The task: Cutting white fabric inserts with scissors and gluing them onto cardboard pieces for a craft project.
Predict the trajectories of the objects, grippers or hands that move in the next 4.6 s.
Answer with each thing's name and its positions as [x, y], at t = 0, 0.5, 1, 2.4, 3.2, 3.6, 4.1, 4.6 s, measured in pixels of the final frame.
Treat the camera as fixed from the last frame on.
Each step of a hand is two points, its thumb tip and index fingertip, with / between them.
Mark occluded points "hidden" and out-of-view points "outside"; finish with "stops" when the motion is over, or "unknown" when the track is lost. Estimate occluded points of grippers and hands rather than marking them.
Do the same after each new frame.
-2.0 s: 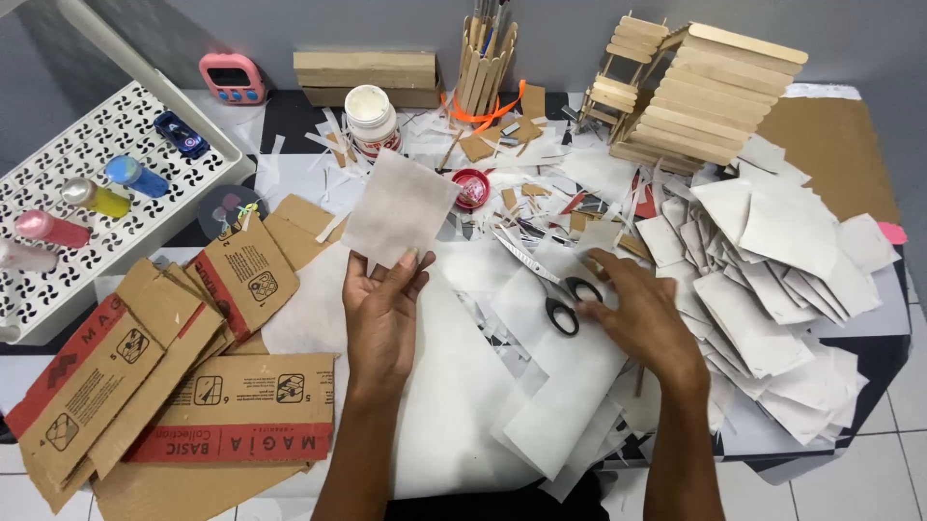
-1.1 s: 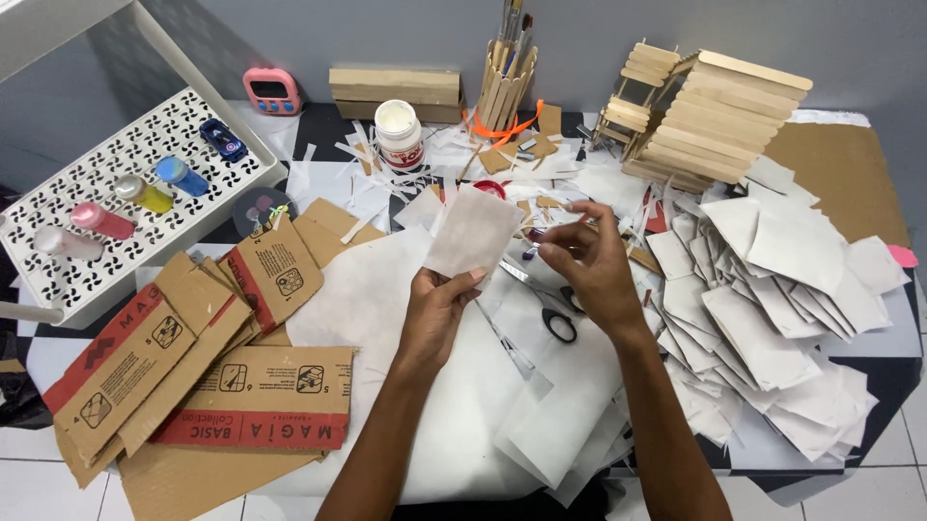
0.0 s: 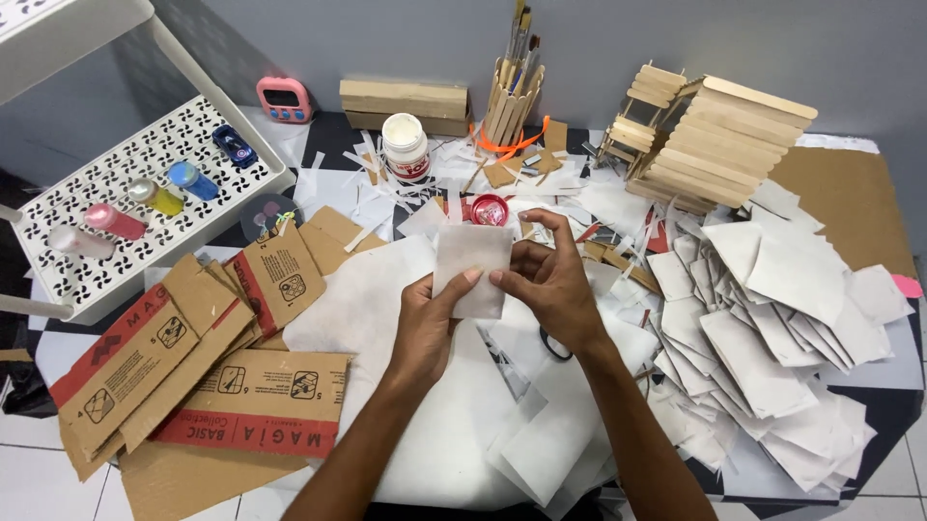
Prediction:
fabric-covered cardboard piece: [472, 271] [443, 264] [382, 189] [375, 205] [382, 208] [385, 208] [439, 226] [454, 230]
left hand: [483, 268]/[484, 272] [453, 256]/[468, 252] [386, 188]/[394, 180] [356, 196]/[386, 195] [364, 201]/[393, 199] [372, 201]/[399, 197] [428, 222]/[445, 220] [446, 223]/[464, 226]
right hand: [490, 281]/[522, 214] [495, 190]/[507, 161] [442, 163]/[436, 142] [408, 160]/[409, 149] [407, 161]/[410, 149] [407, 156]/[406, 131] [498, 232]/[477, 179] [512, 236]/[481, 192]

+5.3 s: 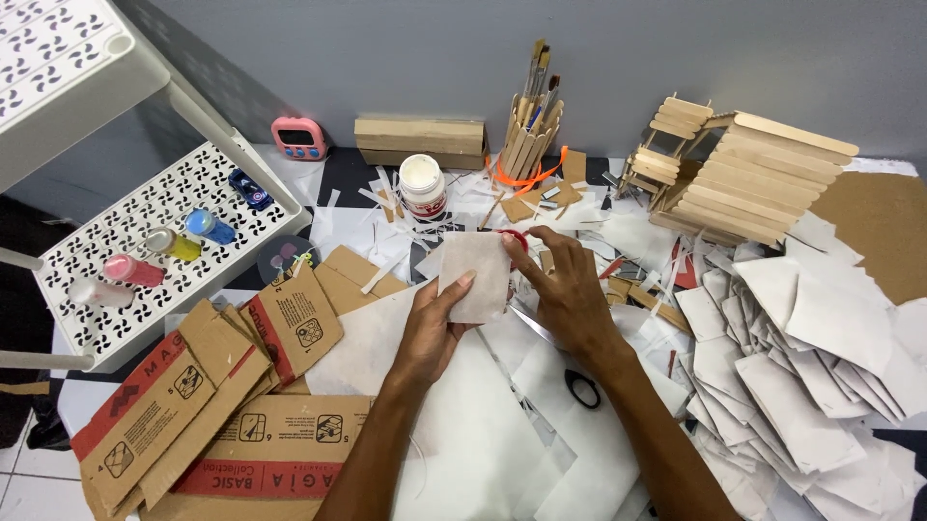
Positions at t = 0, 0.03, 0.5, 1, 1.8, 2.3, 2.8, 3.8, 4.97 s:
fabric-covered cardboard piece: [475, 276] [474, 276] [474, 278] [474, 278] [448, 261] [440, 258] [441, 259] [417, 256] [417, 257]
left hand: [469, 272]/[484, 268] [469, 271]/[484, 267] [469, 271]/[485, 267] [468, 270]/[483, 267] [444, 263]/[453, 263] [449, 263]/[454, 260] [451, 265]/[455, 264] [429, 260]/[427, 261] [431, 262]/[433, 261]
right hand: [535, 273]/[499, 242] [536, 272]/[501, 244] [543, 267]/[505, 247] [543, 268]/[506, 250] [530, 300]/[484, 292] [522, 285]/[480, 287] [522, 284]/[480, 287] [514, 271]/[510, 247] [507, 261]/[512, 254]

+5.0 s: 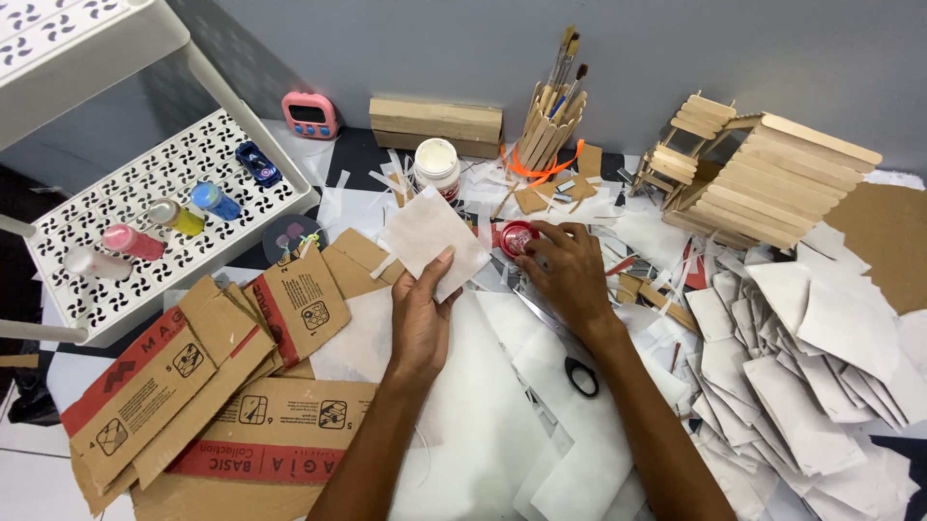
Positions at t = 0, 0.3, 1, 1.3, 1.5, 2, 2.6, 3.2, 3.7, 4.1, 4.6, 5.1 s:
left hand: [451, 249]/[451, 249] [447, 257]/[450, 262] [470, 255]/[473, 274] [471, 254]/[470, 285] [465, 256]/[463, 288] [451, 241]/[450, 254] [446, 244]/[440, 246] [442, 243]/[438, 244] [443, 244]/[440, 244] [444, 246]/[442, 246] [441, 245]/[440, 245] [450, 250]/[447, 254]
right hand: [520, 253]/[525, 246] [525, 262]/[537, 240] [499, 307]/[467, 292] [525, 293]/[472, 285] [529, 291]/[472, 283] [511, 230]/[495, 205] [441, 185]/[435, 150] [443, 188]/[441, 164] [444, 186]/[441, 175] [443, 180]/[437, 162] [432, 182]/[427, 169] [450, 182]/[442, 151]

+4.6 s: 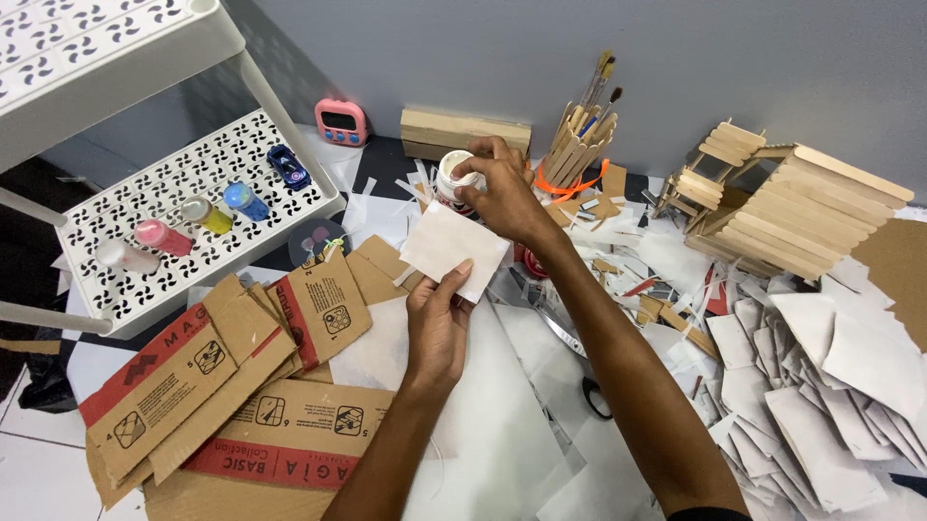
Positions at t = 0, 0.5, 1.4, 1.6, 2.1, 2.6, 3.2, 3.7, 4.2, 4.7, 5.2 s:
fabric-covered cardboard piece: [455, 252] [456, 251] [485, 249] [485, 250] [510, 258] [535, 283] [521, 273] [493, 248] [505, 253] stops
left hand: [470, 258]/[467, 257] [478, 263]/[474, 267] [495, 274]/[493, 291] [496, 272]/[496, 291] [521, 287]/[522, 294] [527, 288]/[529, 285] [528, 275]/[527, 274] [491, 269]/[488, 272] [521, 283]/[507, 272] [504, 290]/[493, 292] [509, 290]/[498, 297]
right hand: [458, 194]/[455, 180] [478, 195]/[472, 165] [544, 313]/[511, 296] [553, 308]/[514, 295] [549, 297]/[586, 248] [571, 268]/[603, 208] [536, 306]/[592, 249] [636, 280]/[620, 248] [528, 341]/[532, 305] [530, 331]/[509, 306] [545, 324]/[510, 309]

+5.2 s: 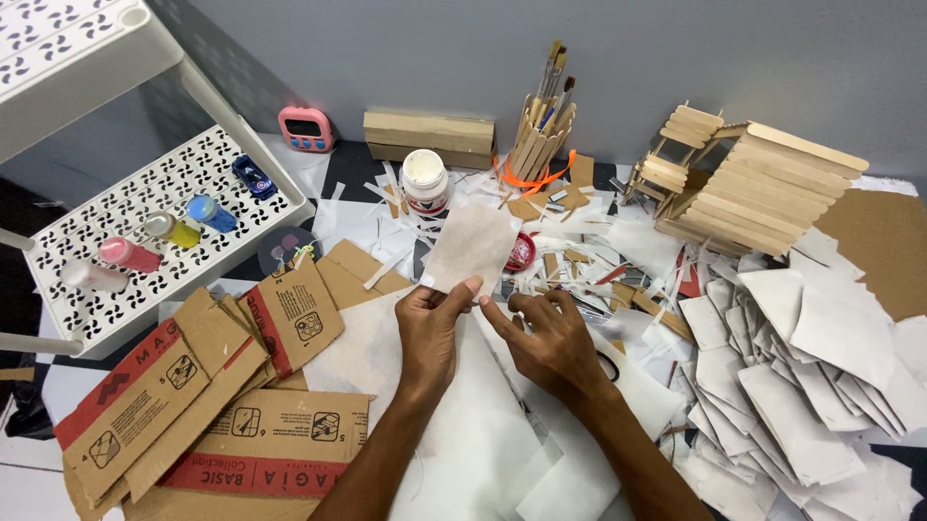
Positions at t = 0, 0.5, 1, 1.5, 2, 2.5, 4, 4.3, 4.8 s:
fabric-covered cardboard piece: [471, 252] [474, 251] [468, 250] [427, 240] [393, 236] [393, 237] [435, 239] [432, 242] [444, 244]
left hand: [476, 285]/[467, 292] [481, 288]/[471, 298] [476, 283]/[466, 291] [444, 266]/[439, 271] [414, 262]/[405, 265] [415, 261]/[402, 266] [448, 268]/[442, 269] [446, 267]/[439, 268] [458, 272]/[450, 271]
right hand: [515, 316]/[477, 304] [520, 315]/[487, 295] [530, 309]/[497, 297] [512, 251]/[495, 234] [444, 185]/[427, 174] [440, 188]/[432, 180] [489, 319]/[457, 287] [499, 319]/[457, 293] [501, 320]/[464, 293]

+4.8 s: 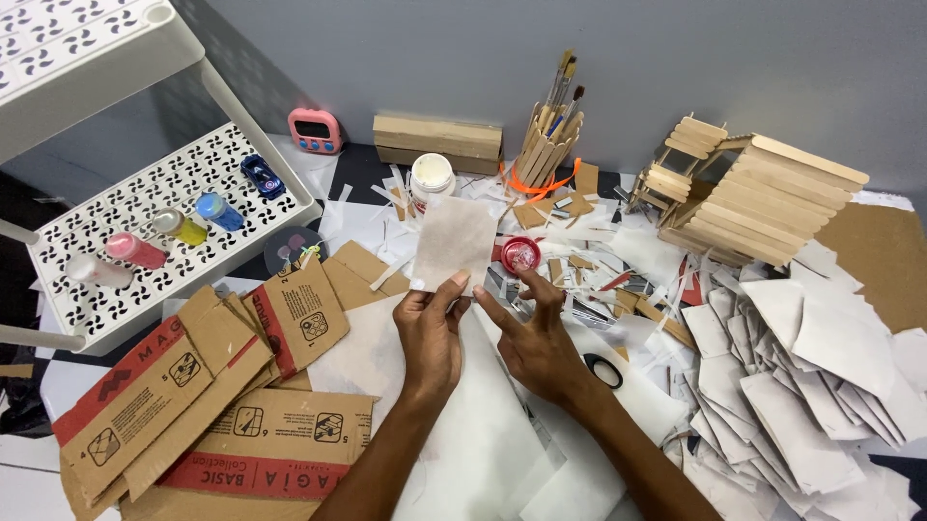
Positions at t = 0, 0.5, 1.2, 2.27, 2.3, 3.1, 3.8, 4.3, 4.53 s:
fabric-covered cardboard piece: [453, 247] [418, 238] [425, 238] [495, 279] [497, 279] [532, 277] [533, 273] [531, 273] [518, 270]
long white fabric sheet: [577, 439] [577, 439] [577, 439] [588, 378] [589, 378] [584, 370] [578, 380] [572, 373] [564, 369]
left hand: [467, 275]/[459, 275] [432, 270]/[422, 269] [434, 267]/[421, 272] [499, 293]/[505, 272] [498, 292]/[504, 271] [501, 293]/[492, 276] [490, 288]/[485, 278] [488, 286]/[484, 280] [471, 283]/[468, 280]
right hand: [508, 325]/[472, 297] [637, 281]/[676, 228] [636, 348]/[660, 268] [609, 281]/[630, 203] [608, 281]/[630, 204] [605, 281]/[635, 213] [535, 285]/[578, 158] [544, 286]/[580, 174] [544, 303]/[573, 184]

